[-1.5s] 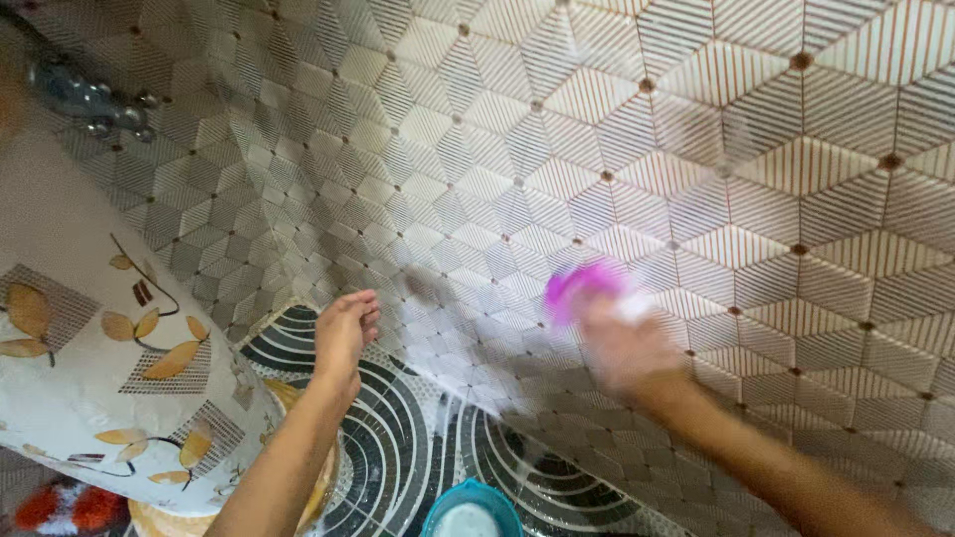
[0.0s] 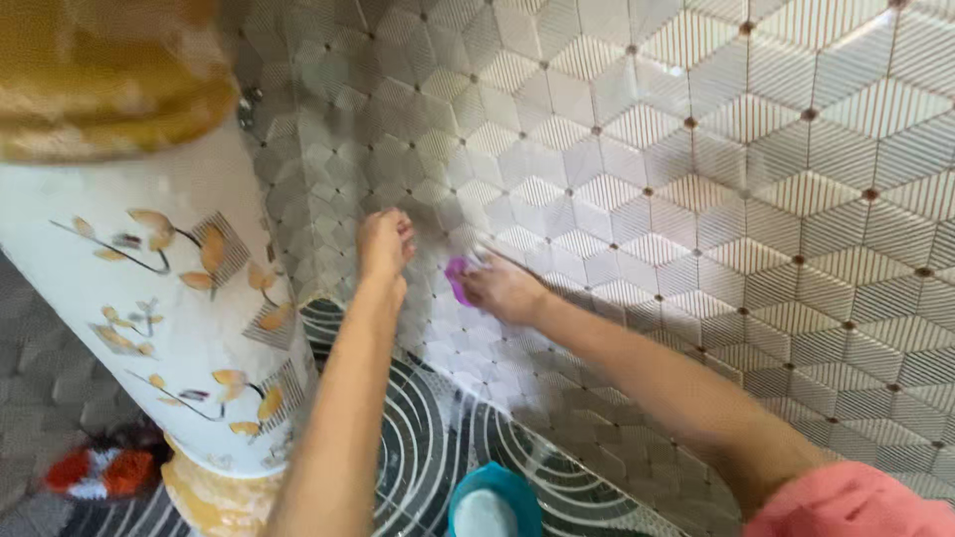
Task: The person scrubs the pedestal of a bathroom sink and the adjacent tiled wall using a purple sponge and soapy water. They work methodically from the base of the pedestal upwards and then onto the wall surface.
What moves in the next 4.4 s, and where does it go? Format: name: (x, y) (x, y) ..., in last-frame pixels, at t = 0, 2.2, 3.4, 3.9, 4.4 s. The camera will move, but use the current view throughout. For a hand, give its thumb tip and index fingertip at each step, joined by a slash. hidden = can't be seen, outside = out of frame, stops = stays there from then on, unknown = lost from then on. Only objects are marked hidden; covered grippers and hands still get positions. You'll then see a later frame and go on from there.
purple sponge: (464, 280) (543, 261) (469, 268) (494, 386) (419, 267)
left hand: (395, 216)/(404, 216) (379, 266)/(380, 265) (390, 267)/(397, 262) (375, 268)/(375, 272) (395, 270)/(394, 276)
right hand: (465, 292)/(453, 270) (575, 291)/(565, 278) (488, 285)/(486, 258) (469, 375)/(461, 359) (436, 288)/(408, 273)

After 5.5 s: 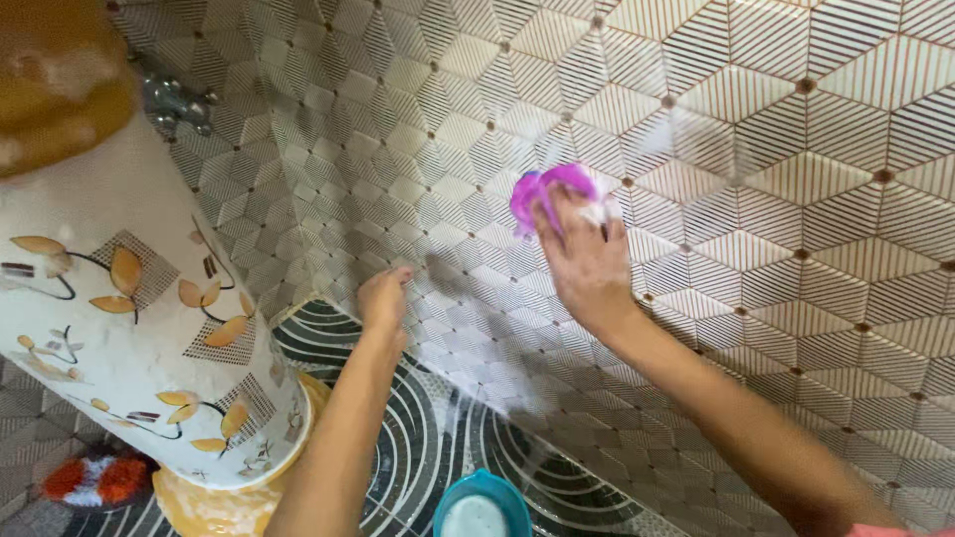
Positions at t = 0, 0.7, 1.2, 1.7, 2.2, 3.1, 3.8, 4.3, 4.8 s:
purple sponge: (551, 195) (524, 244) (478, 173) (466, 297) (484, 365) (498, 180) (519, 268) (511, 347) (478, 226)
left hand: (403, 271)/(412, 277) (407, 274)/(414, 276) (412, 267)/(417, 269) (387, 220)/(394, 219) (354, 206)/(366, 198) (361, 233)/(375, 230) (353, 252)/(361, 252) (417, 282)/(420, 293) (473, 223)/(452, 199)
right hand: (564, 254)/(547, 230) (553, 296)/(523, 273) (493, 214)/(498, 189) (494, 281)/(467, 287) (469, 361)/(477, 350) (530, 228)/(508, 199) (567, 291)/(538, 271) (532, 367)/(501, 351) (494, 279)/(496, 228)

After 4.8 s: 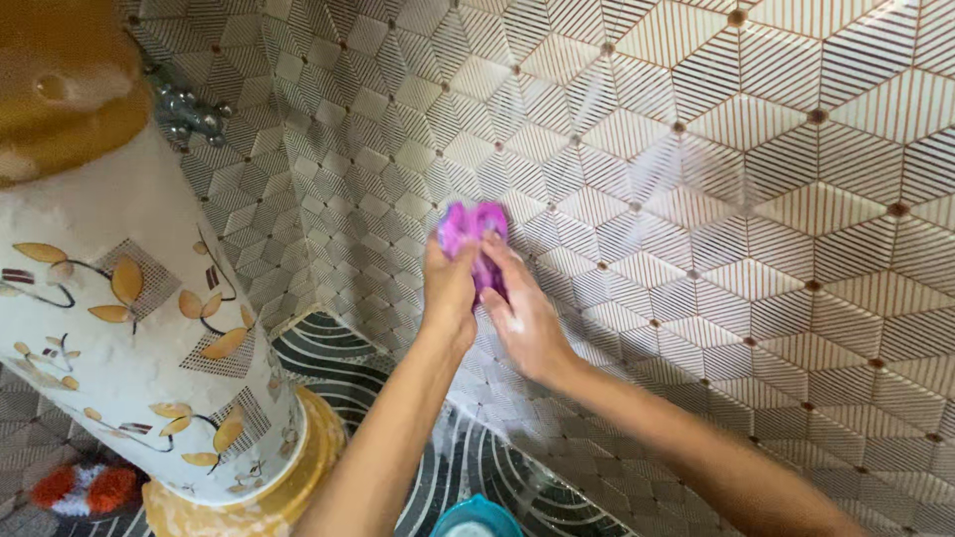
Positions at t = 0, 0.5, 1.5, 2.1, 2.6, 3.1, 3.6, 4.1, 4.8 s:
purple sponge: (473, 239) (537, 199) (413, 279) (388, 217) (471, 218) (464, 323) (484, 379) (500, 280) (442, 211)
left hand: (468, 236)/(448, 210) (557, 226)/(531, 179) (440, 259)/(411, 257) (417, 227)/(395, 205) (497, 248)/(469, 233) (478, 307)/(464, 310) (480, 338)/(460, 352) (533, 280)/(494, 262) (473, 226)/(443, 203)
right hand: (487, 295)/(490, 242) (486, 418)/(467, 377) (530, 420)/(514, 396) (530, 433)/(513, 417) (542, 441)/(526, 422) (536, 452)/(527, 440) (544, 448)/(534, 432) (550, 460)/(538, 445) (548, 355)/(526, 321)

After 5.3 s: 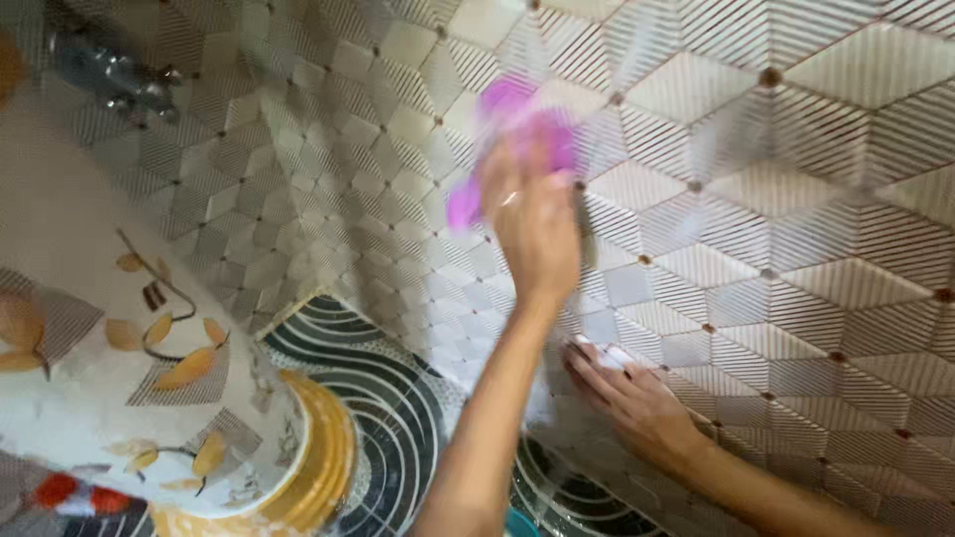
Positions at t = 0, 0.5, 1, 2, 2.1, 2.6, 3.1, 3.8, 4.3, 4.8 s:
purple sponge: (516, 142) (464, 253) (397, 244) (564, 111) (505, 217) (481, 6) (481, 266) (671, 216) (535, 404) (465, 343)
left hand: (539, 196)/(516, 162) (506, 257)/(473, 238) (408, 230)/(372, 216) (362, 191)/(396, 184) (343, 198)/(375, 192) (350, 221)/(364, 218) (372, 234)/(387, 236) (408, 254)/(420, 256) (398, 254)/(407, 257) (396, 247)/(399, 248)
right hand: (605, 395)/(575, 358) (610, 400)/(577, 367) (624, 403)/(577, 373) (569, 204)/(565, 150) (533, 267)/(532, 204) (486, 132)/(479, 74) (516, 314)/(517, 303) (665, 300)/(649, 262) (555, 398)/(519, 387) (463, 322)/(458, 308)

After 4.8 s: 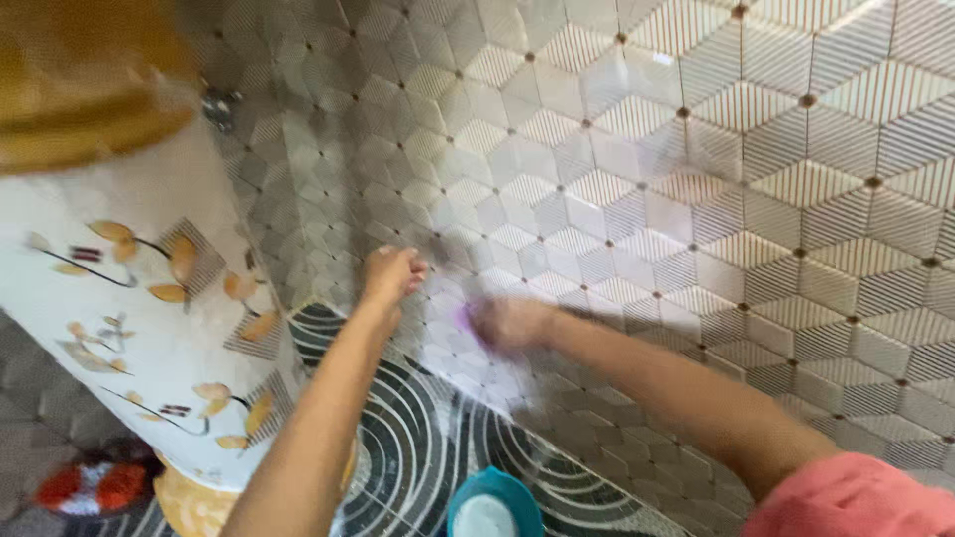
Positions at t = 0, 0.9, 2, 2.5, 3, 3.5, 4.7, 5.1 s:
purple sponge: (476, 319) (433, 259) (495, 360) (622, 128) (608, 84) (458, 221) (463, 331) (554, 240)
right hand: (474, 303)/(470, 292) (457, 270)/(445, 248) (510, 339)/(487, 328) (602, 198)/(593, 158) (582, 145)/(583, 109) (487, 234)/(468, 203) (463, 339)/(467, 335) (585, 273)/(565, 238)

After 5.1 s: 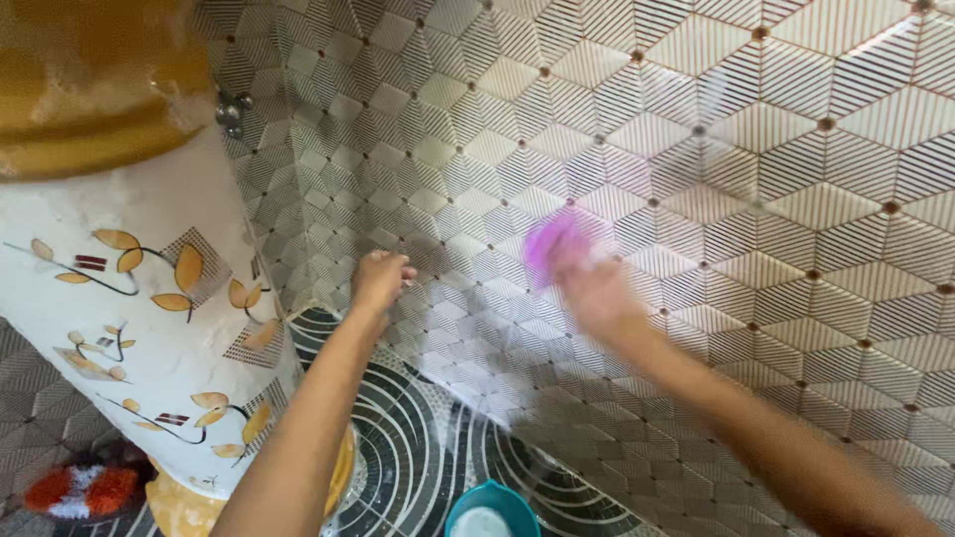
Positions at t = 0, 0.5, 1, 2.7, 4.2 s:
purple sponge: (555, 246) (613, 163) (527, 262) (496, 391) (423, 218)
right hand: (585, 280)/(567, 244) (601, 230)/(599, 194) (567, 281)/(537, 249) (498, 384)/(464, 373) (445, 269)/(433, 249)

